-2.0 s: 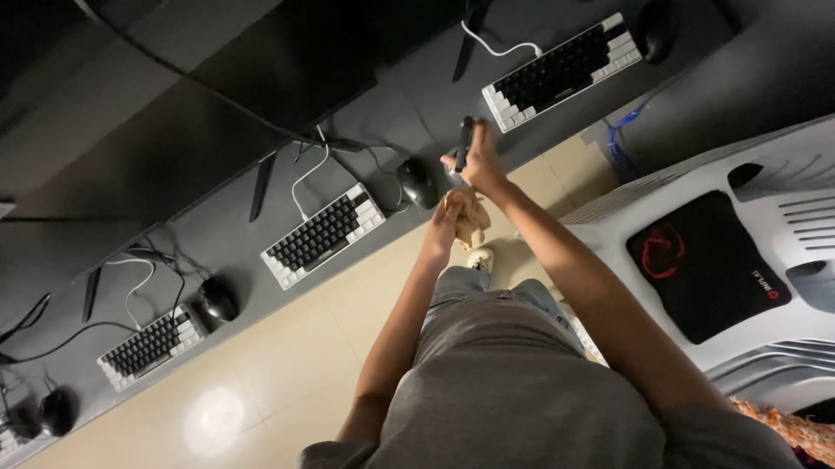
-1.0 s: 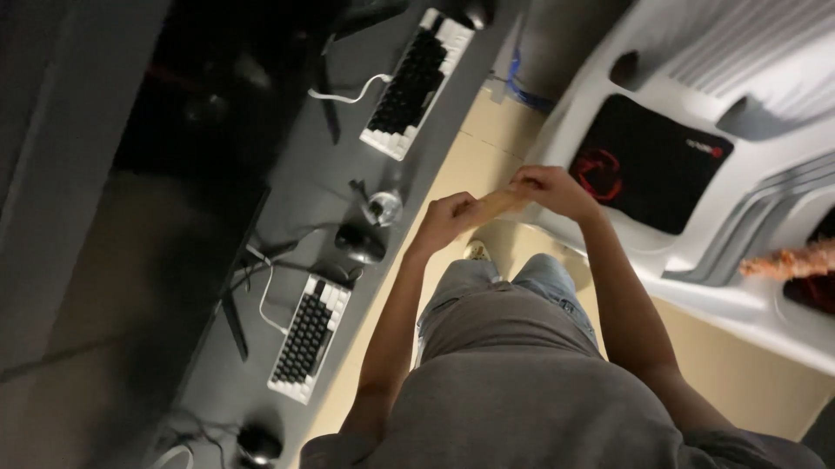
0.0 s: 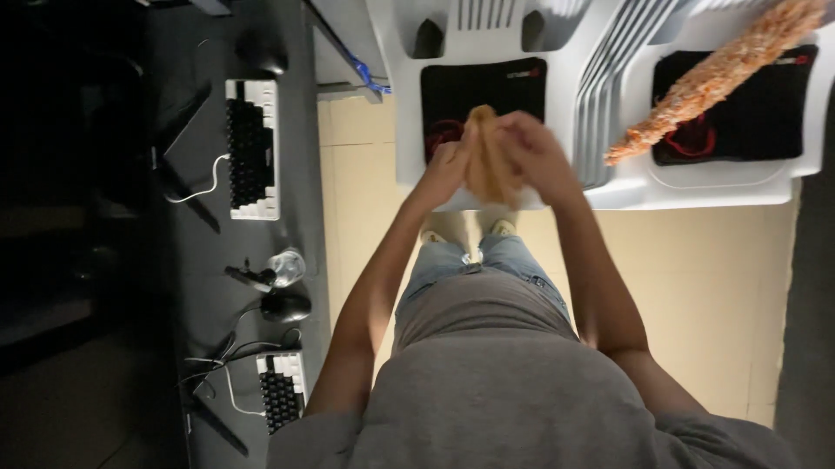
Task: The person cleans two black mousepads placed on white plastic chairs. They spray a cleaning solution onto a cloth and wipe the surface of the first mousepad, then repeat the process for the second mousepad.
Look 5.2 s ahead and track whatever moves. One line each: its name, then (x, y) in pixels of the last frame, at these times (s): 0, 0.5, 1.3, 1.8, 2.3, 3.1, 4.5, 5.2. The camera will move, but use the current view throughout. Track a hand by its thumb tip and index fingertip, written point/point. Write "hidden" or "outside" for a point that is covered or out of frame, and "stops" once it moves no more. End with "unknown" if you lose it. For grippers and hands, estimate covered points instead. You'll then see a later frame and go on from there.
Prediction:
tan cleaning cloth: (489, 159) (520, 140) (463, 109) (470, 133) (470, 127) (472, 115) (459, 108) (436, 153)
left hand: (472, 133)/(471, 170) (517, 153)/(518, 144) (449, 157)/(443, 150) (443, 139)/(441, 123) (453, 163)/(441, 152) (434, 105)/(432, 85) (407, 129)/(399, 113) (396, 127)/(393, 116)
right hand: (503, 140)/(497, 130) (537, 136)/(519, 103) (517, 141)/(523, 140) (503, 126)/(508, 117) (498, 152)/(504, 149) (512, 96)/(519, 81) (446, 110)/(478, 86) (443, 176)/(420, 151)

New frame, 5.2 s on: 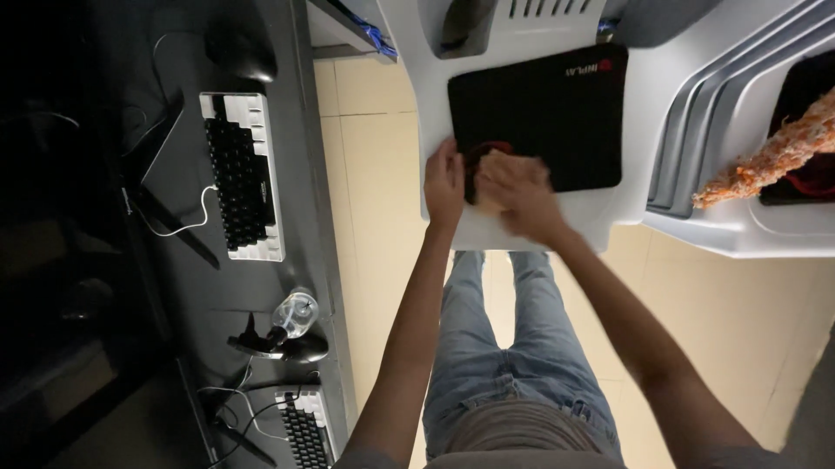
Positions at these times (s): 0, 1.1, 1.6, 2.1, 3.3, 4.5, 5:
tan cleaning cloth: (502, 180) (514, 150) (639, 135) (586, 167) (309, 246) (448, 151) (449, 163)
black mousepad with red swirl and white lettering: (539, 124) (548, 123) (532, 115) (510, 152) (251, 225) (234, 215) (234, 215)
left hand: (453, 154)/(448, 138) (470, 159)/(463, 144) (471, 156)/(463, 151) (459, 189)/(451, 192) (162, 309)/(136, 315) (433, 197)/(415, 172) (436, 199)/(413, 167)
right hand: (510, 209)/(481, 179) (503, 158)/(516, 130) (590, 144)/(606, 108) (592, 149)/(596, 127) (299, 225)/(295, 223) (435, 176)/(437, 142) (441, 199)/(435, 165)

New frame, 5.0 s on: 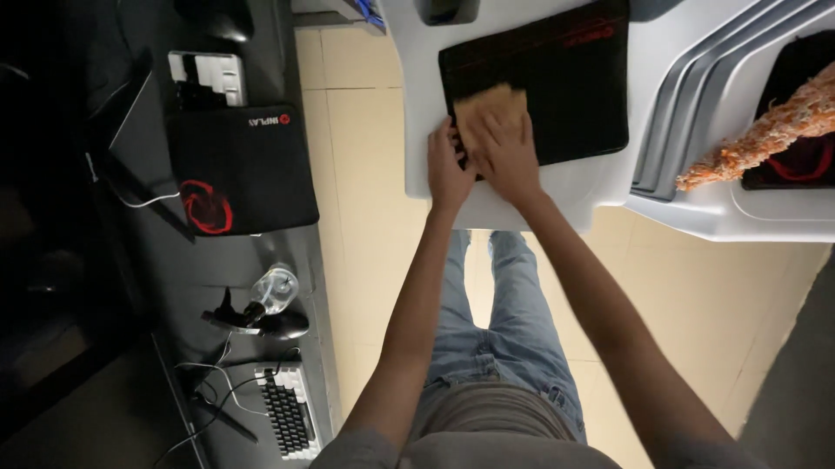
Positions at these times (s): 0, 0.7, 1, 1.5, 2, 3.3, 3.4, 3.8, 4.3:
tan cleaning cloth: (489, 115) (483, 92) (572, 110) (604, 32) (522, 142) (431, 235) (406, 227) (288, 227) (329, 210)
black mousepad with round red logo and red lettering: (539, 87) (539, 87) (539, 87) (539, 87) (539, 87) (397, 158) (347, 164) (187, 218) (162, 178)
left hand: (471, 154)/(450, 117) (468, 161)/(461, 115) (467, 160)/(460, 113) (468, 158)/(462, 112) (468, 158)/(462, 121) (348, 239)/(342, 224) (285, 251)/(272, 237) (121, 293)/(66, 304) (244, 231)/(235, 220)
right hand: (477, 154)/(474, 116) (471, 128)/(466, 91) (557, 148)/(553, 111) (579, 62)/(599, 14) (515, 174)/(514, 147) (421, 210)/(406, 196) (411, 186)/(397, 194) (267, 195)/(270, 195) (325, 187)/(320, 185)

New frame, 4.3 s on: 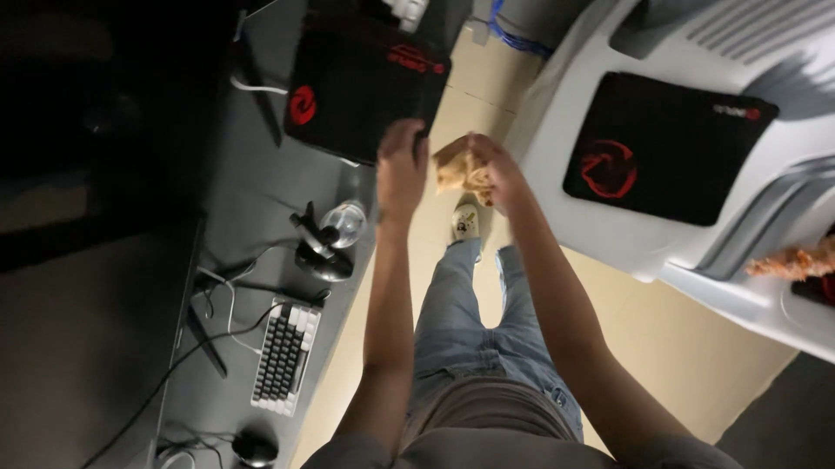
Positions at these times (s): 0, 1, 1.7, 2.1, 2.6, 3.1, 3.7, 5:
tan cleaning cloth: (463, 169) (602, 97) (701, 110) (590, 153) (701, 105) (656, 180) (624, 210) (367, 200)
black mousepad with red swirl and white lettering: (667, 149) (667, 149) (667, 149) (667, 149) (667, 149) (667, 149) (598, 123) (284, 114)
left hand: (423, 139)/(420, 126) (551, 179)/(552, 144) (561, 167)/(550, 138) (540, 154)/(557, 119) (539, 157)/(558, 124) (545, 156)/(551, 122) (551, 145)/(540, 133) (251, 133)/(225, 124)
right hand: (475, 146)/(467, 144) (573, 116)/(592, 80) (645, 118)/(666, 90) (576, 183)/(578, 156) (676, 126)/(691, 91) (626, 207)/(639, 181) (658, 177)/(677, 177) (348, 158)/(362, 159)

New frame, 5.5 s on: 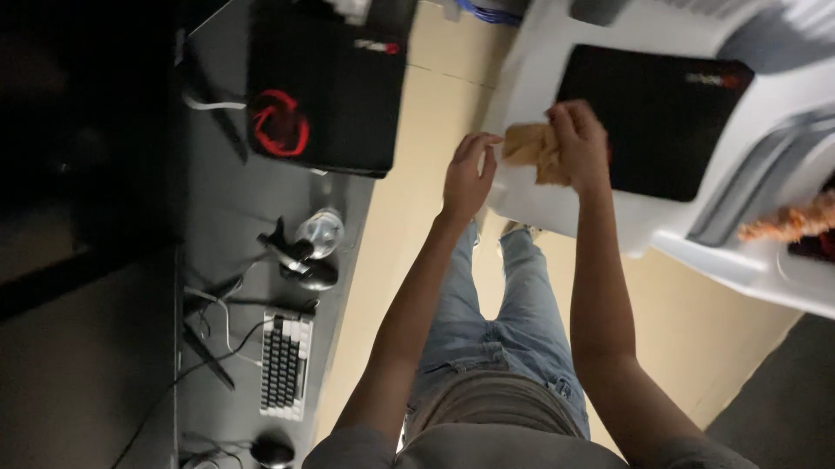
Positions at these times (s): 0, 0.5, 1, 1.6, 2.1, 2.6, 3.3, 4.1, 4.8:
tan cleaning cloth: (536, 150) (556, 121) (558, 101) (574, 103) (639, 110) (629, 163) (650, 143) (589, 157) (670, 171)
black mousepad with red swirl and white lettering: (652, 122) (652, 122) (652, 122) (652, 122) (652, 122) (652, 122) (652, 122) (652, 122) (665, 96)
left hand: (489, 152)/(495, 139) (522, 161)/(524, 122) (509, 152)/(511, 118) (536, 153)/(532, 107) (528, 160)/(535, 118) (524, 153)/(542, 113) (532, 150)/(534, 108) (539, 136)/(536, 110) (556, 129)/(544, 110)
right hand: (556, 112)/(553, 113) (534, 133)/(543, 115) (535, 107)/(544, 67) (543, 115)/(551, 69) (623, 104)/(655, 72) (614, 166)/(627, 131) (630, 139)/(664, 106) (591, 169)/(599, 150) (695, 151)/(700, 153)

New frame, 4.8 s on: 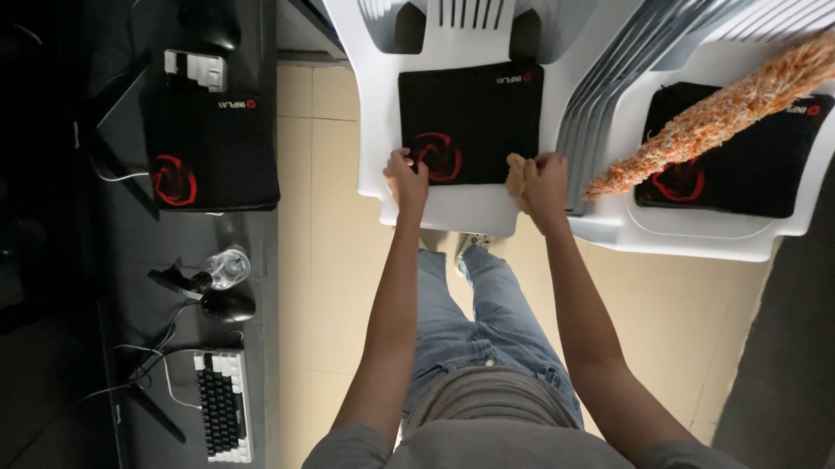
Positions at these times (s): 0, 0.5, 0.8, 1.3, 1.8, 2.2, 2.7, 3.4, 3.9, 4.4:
tan cleaning cloth: (519, 180) (492, 187) (386, 216) (265, 233) (319, 219) (419, 168) (403, 162) (406, 169) (471, 127) (479, 139)
black mousepad with red swirl and white lettering: (470, 124) (473, 145) (347, 171) (201, 196) (191, 171) stops
left hand: (421, 164)/(406, 150) (405, 170)/(400, 159) (297, 197)/(293, 189) (135, 239)/(110, 236) (255, 211)/(250, 200) (382, 199)/(383, 181) (396, 198)/(379, 163) (404, 175)/(377, 147) (426, 197)/(397, 161) (428, 202)/(399, 165)
right hand: (530, 160)/(537, 160) (508, 167)/(512, 166) (396, 190)/(396, 182) (261, 210)/(260, 206) (324, 195)/(317, 196) (428, 163)/(428, 157) (408, 171)/(397, 144) (395, 184)/(390, 157) (470, 142)/(474, 106) (481, 148)/(482, 115)

